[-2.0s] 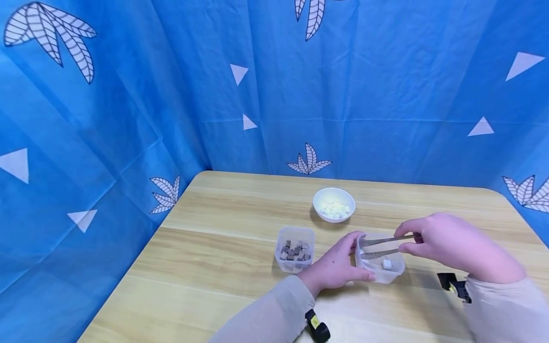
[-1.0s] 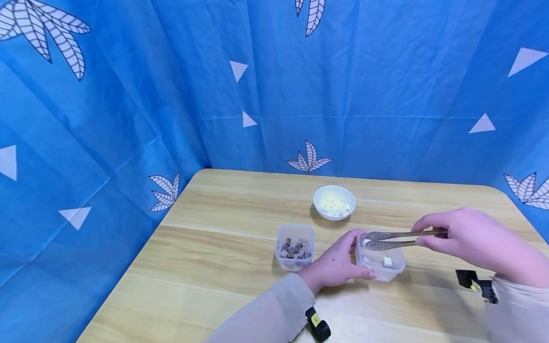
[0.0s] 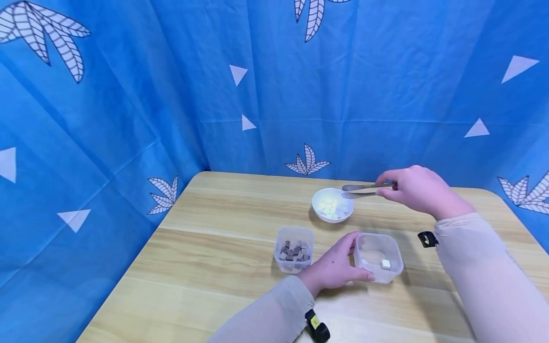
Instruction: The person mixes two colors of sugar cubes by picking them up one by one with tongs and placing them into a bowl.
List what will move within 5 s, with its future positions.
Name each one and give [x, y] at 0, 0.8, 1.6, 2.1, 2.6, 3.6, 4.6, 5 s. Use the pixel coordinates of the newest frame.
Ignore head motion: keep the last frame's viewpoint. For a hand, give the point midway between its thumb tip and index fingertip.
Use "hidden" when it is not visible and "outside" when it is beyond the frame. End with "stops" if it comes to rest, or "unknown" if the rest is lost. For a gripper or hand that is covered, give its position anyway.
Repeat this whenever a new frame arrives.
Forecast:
metal tongs: [369, 190] [397, 212] [399, 252] [400, 240] [383, 211] [366, 192] [390, 200] [406, 205]
white sugar cube: [386, 264] [386, 264] [381, 262] [371, 248] [352, 216] [343, 197] hidden hidden
right hand: [375, 191] [402, 213] [405, 253] [405, 246] [390, 214] [370, 194] [398, 205] [416, 209]

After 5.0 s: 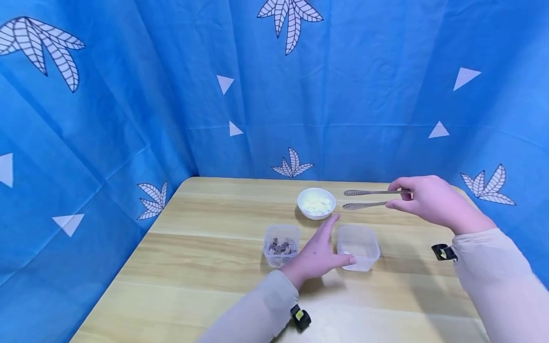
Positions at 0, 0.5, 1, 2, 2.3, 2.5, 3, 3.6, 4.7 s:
metal tongs: [377, 198] [373, 191] [344, 197] [304, 224] [298, 228] [294, 229] [295, 231] [295, 229] [336, 196]
brown sugar cube: hidden hidden hidden hidden hidden hidden [274, 240] [275, 235] [312, 199]
left hand: [345, 235] [317, 231] [268, 225] [275, 243] stops
right hand: [386, 202] [379, 195] [351, 201] [312, 225] [305, 228] [299, 230] [299, 234] [302, 232] [342, 200]

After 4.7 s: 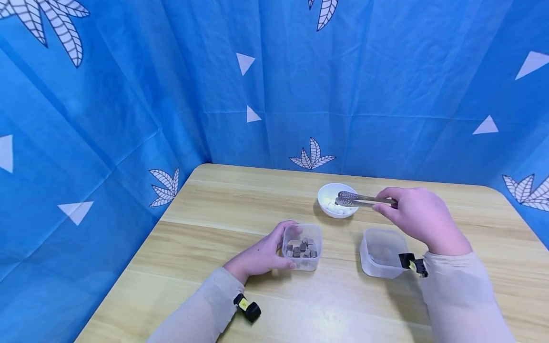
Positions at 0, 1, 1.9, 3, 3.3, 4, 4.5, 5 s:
metal tongs: [366, 200] [336, 222] [314, 241] [312, 240] [320, 233] [364, 200] [376, 198] [373, 198]
brown sugar cube: hidden hidden hidden [290, 246] [292, 239] [331, 199] [346, 196] [338, 212]
right hand: [373, 206] [346, 223] [318, 241] [316, 243] [325, 235] [370, 205] [381, 201] [378, 202]

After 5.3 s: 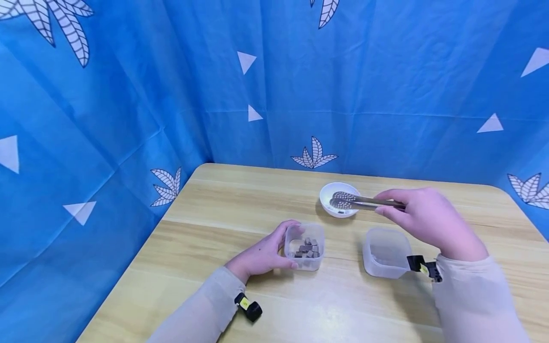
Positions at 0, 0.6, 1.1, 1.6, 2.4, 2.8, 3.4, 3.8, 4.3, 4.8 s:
metal tongs: [367, 202] [331, 235] [318, 246] [317, 247] [324, 238] [347, 221] [381, 202] [381, 203] [345, 224] [324, 236]
brown sugar cube: hidden hidden hidden [292, 252] [293, 244] [306, 224] [344, 201] [347, 213] stops
right hand: [373, 207] [335, 235] [322, 249] [324, 250] [329, 240] [353, 222] [387, 206] [387, 207] [351, 224] [328, 239]

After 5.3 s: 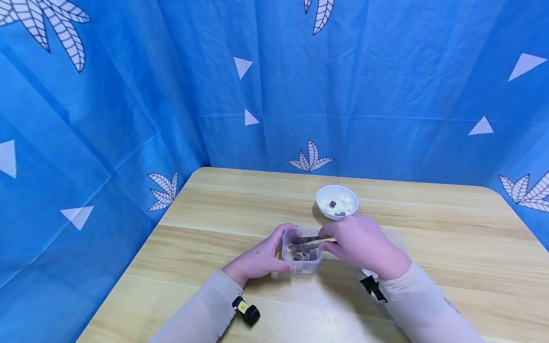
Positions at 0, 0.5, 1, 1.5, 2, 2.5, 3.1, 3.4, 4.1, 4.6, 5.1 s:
metal tongs: [313, 242] [325, 232] [357, 207] [364, 203] [364, 203] [356, 209] [332, 236] [319, 246] [315, 249] [320, 246] [313, 247]
brown sugar cube: [293, 247] [295, 235] [323, 208] [334, 204] [335, 212] stops
right hand: [318, 246] [329, 233] [361, 211] [370, 207] [370, 208] [361, 213] [337, 237] [325, 246] [321, 251] [323, 249] [317, 247]

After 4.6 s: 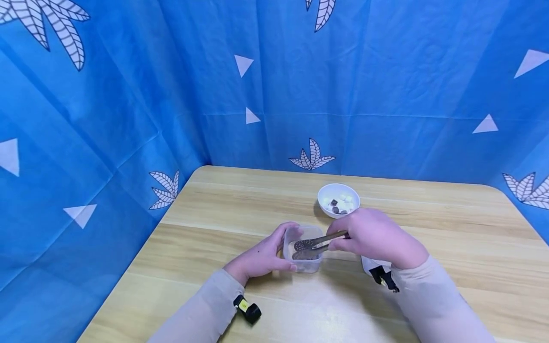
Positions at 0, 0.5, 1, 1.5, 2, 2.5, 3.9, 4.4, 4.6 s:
metal tongs: [321, 243] [314, 244] [316, 235] [314, 240] [336, 222] [371, 197] [335, 228] [323, 241] [321, 244]
brown sugar cube: hidden hidden hidden [292, 246] [303, 226] [338, 196] [341, 207] stops
right hand: [324, 246] [318, 244] [320, 237] [319, 239] [341, 222] [376, 201] [341, 229] [328, 244] [327, 247]

